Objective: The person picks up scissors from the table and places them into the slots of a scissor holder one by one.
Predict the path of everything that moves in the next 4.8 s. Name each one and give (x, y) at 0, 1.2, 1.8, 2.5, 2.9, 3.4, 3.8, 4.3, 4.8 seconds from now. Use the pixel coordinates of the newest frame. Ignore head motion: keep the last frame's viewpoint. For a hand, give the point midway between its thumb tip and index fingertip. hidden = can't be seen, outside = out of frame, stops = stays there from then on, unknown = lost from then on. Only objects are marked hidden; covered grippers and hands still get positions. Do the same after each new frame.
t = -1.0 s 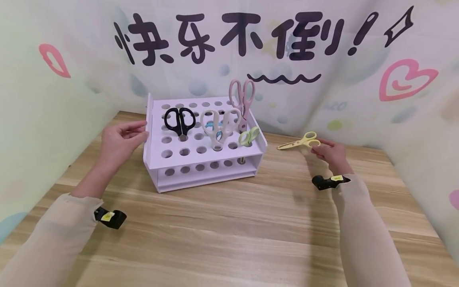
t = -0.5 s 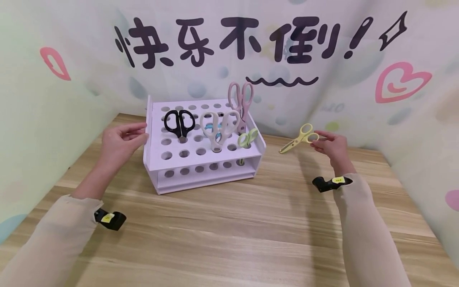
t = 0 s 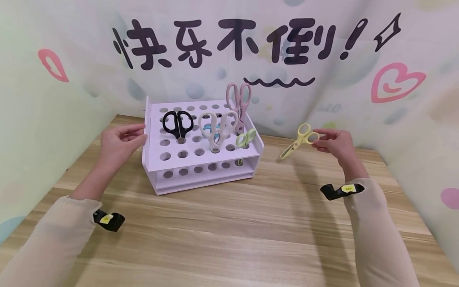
yellow scissors: (300, 140) (258, 138) (207, 140) (185, 131) (185, 136) (181, 148) stops
right hand: (313, 136) (273, 128) (220, 129) (199, 118) (196, 124) (189, 138) (189, 144) stops

